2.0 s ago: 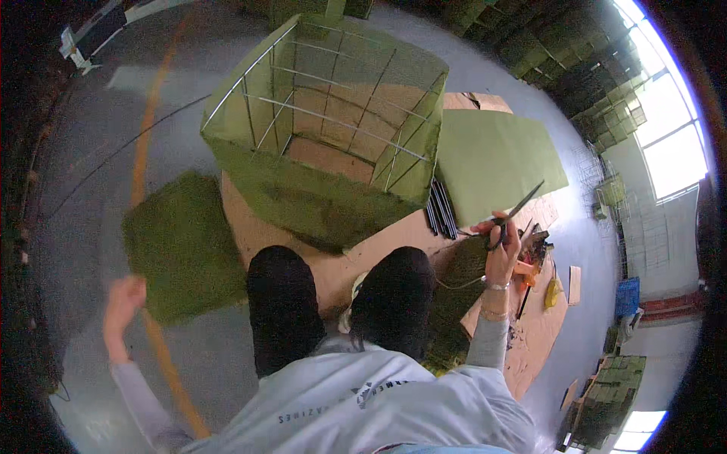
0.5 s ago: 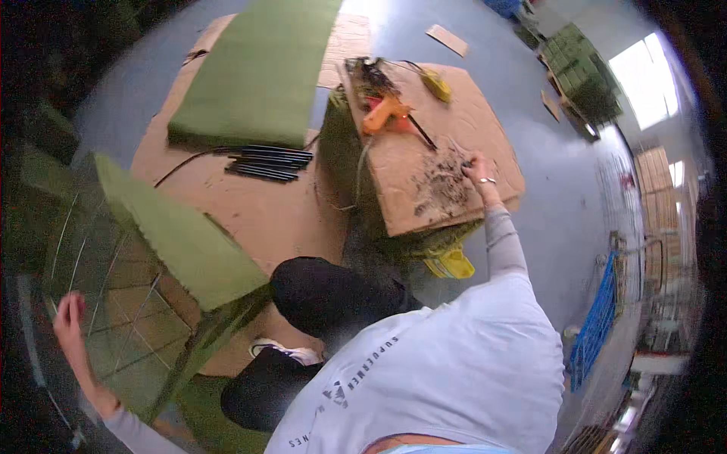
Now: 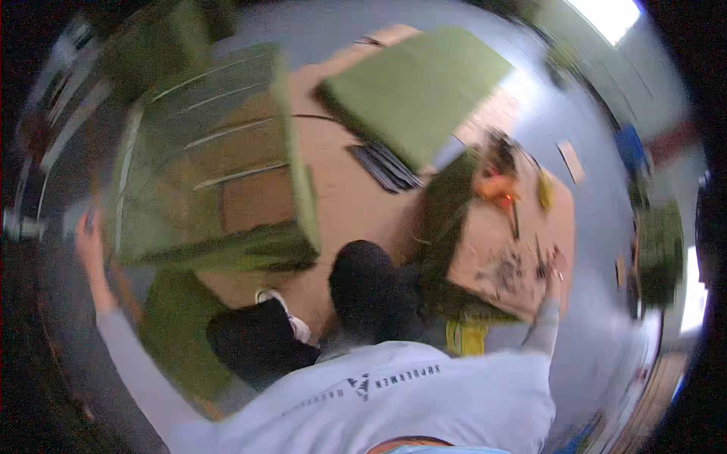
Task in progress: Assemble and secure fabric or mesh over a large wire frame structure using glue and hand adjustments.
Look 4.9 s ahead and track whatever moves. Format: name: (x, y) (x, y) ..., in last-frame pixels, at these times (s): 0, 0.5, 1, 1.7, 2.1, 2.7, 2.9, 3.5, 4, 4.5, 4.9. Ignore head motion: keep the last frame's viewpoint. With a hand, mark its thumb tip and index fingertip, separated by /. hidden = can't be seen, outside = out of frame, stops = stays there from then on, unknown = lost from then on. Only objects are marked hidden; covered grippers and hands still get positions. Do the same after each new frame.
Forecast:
wire cage lined with green fabric: (210, 165) (236, 164) (252, 158) (260, 150) (257, 152) (246, 148) (256, 147) (203, 169) (180, 198) (180, 198) (221, 165)
left hand: (93, 220)/(85, 215) (143, 181)/(139, 184) (140, 196)/(128, 190) (138, 199)/(123, 191) (140, 200)/(127, 190) (139, 197)/(125, 192) (138, 198)/(125, 191) (139, 194)/(125, 187) (115, 200)/(94, 187) (89, 228)/(85, 215) (127, 156)/(134, 164)
right hand: (543, 252)/(548, 249) (329, 72)/(330, 66) (299, 100)/(295, 100) (314, 93)/(314, 91) (311, 94)/(307, 92) (321, 93)/(321, 89) (325, 84)/(324, 81) (269, 106)/(275, 99) (430, 200)/(428, 191) (392, 187)/(376, 176) (304, 124)/(309, 124)

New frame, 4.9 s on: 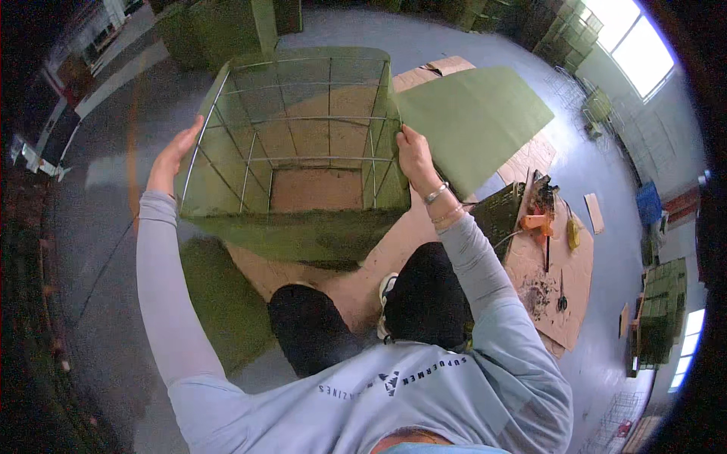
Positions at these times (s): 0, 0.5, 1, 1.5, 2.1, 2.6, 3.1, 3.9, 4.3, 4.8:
wire cage lined with green fabric: (301, 153) (296, 133) (320, 167) (329, 184) (336, 183) (340, 185) (344, 187) (345, 186) (342, 192) (354, 191)
left hand: (199, 117)/(197, 129) (177, 122)/(189, 127) (235, 138)/(201, 112) (279, 155)/(261, 169) (297, 161)/(278, 176) (304, 166)/(289, 181) (309, 170)/(290, 184) (318, 167)/(294, 178) (336, 166)/(312, 163) (364, 113)/(351, 89)
right hand: (395, 136)/(395, 137) (399, 82)/(398, 75) (421, 111)/(423, 99) (458, 174)/(456, 166) (458, 179)/(462, 180) (458, 181)/(465, 182) (465, 184)/(469, 183) (465, 186)/(469, 189) (462, 200)/(467, 201) (462, 200)/(466, 201)

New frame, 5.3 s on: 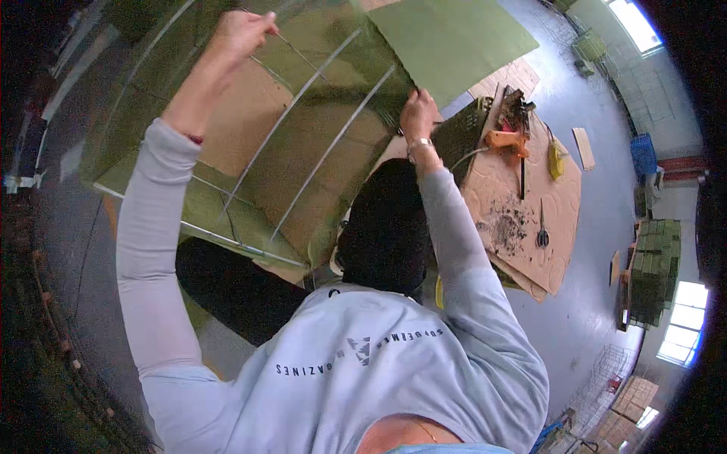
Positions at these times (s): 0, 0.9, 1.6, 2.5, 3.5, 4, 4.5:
wire cage lined with green fabric: (250, 119) (253, 119) (216, 103) (223, 163) (216, 176) stops
orange hot glue gun: (509, 140) (509, 140) (484, 138) (419, 166) (293, 220) (295, 221) (307, 221)
left hand: (279, 19)/(275, 37) (273, 29)/(270, 35) (161, 57)/(162, 59) (196, 46)/(203, 65) (223, 26)/(221, 34) (226, 31)/(230, 37) (237, 46)/(238, 57)
right hand: (413, 93)/(415, 99) (367, 116)/(376, 123) (437, 119)/(449, 123) (450, 176)/(446, 151) (348, 233)/(352, 226) (360, 222)/(357, 221) (355, 241)/(363, 223)

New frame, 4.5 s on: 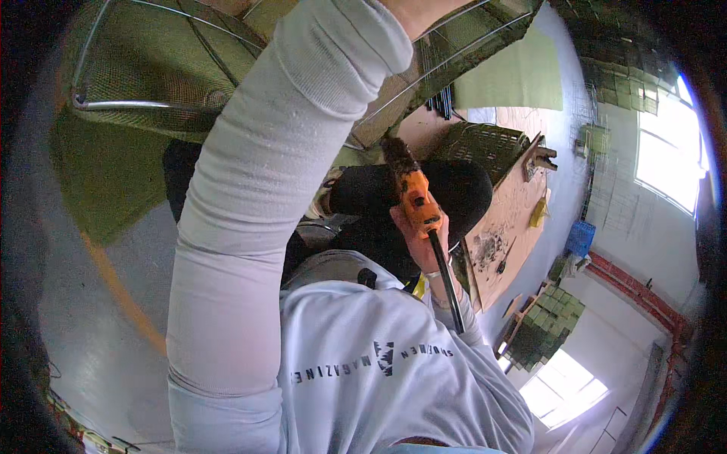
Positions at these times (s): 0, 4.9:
wire cage lined with green fabric: (261, 45) (262, 62)
orange hot glue gun: (413, 191) (376, 212)
right hand: (393, 211)/(407, 194) (355, 243)/(362, 215)

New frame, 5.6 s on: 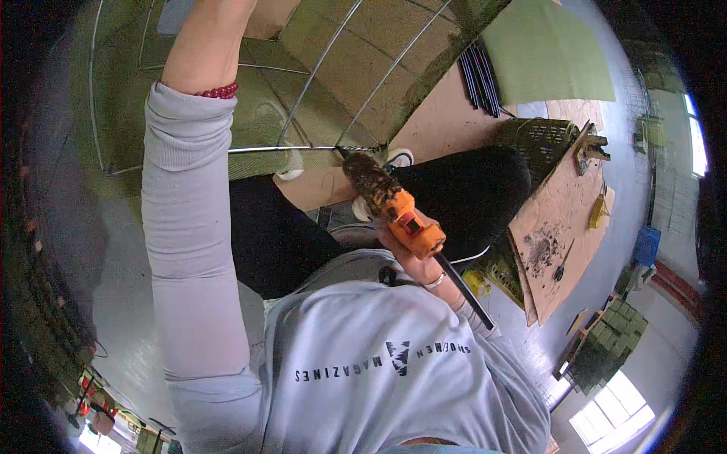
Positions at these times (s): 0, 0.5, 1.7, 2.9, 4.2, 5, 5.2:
wire cage lined with green fabric: (273, 68) (274, 69) (277, 78) (264, 82) (260, 83) (259, 87) (265, 85)
orange hot glue gun: (395, 208) (396, 209) (399, 210) (390, 213) (385, 213) (373, 218) (384, 212)
right hand: (376, 235)/(382, 207) (378, 236)/(383, 210) (378, 237)/(384, 212) (371, 242)/(374, 214) (368, 239)/(374, 212) (359, 246)/(365, 215) (363, 240)/(369, 211)

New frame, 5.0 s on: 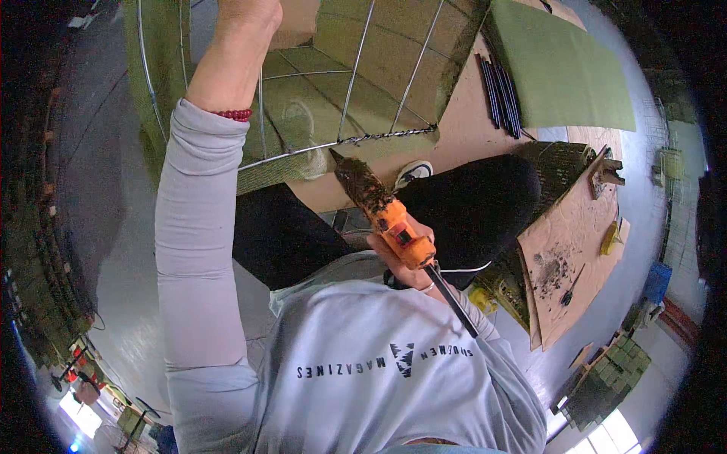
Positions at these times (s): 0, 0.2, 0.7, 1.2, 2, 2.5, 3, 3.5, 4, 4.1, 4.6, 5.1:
wire cage lined with green fabric: (295, 74) (301, 73) (304, 65) (305, 62) (302, 66) (303, 68) (306, 69) (308, 70) (308, 70) (307, 69) (306, 69) (308, 63)
orange hot glue gun: (387, 215) (399, 208) (403, 211) (408, 204) (408, 206) (407, 203) (398, 209) (394, 211) (382, 214) (379, 216) (379, 215) (356, 218)
right hand: (371, 240)/(380, 211) (376, 234)/(385, 207) (382, 235)/(391, 209) (383, 235)/(390, 213) (382, 241)/(385, 225) (383, 231)/(388, 224) (378, 239)/(383, 227) (373, 237)/(379, 232) (364, 247)/(369, 220) (363, 249)/(368, 223) (360, 245)/(367, 220) (350, 247)/(353, 223)

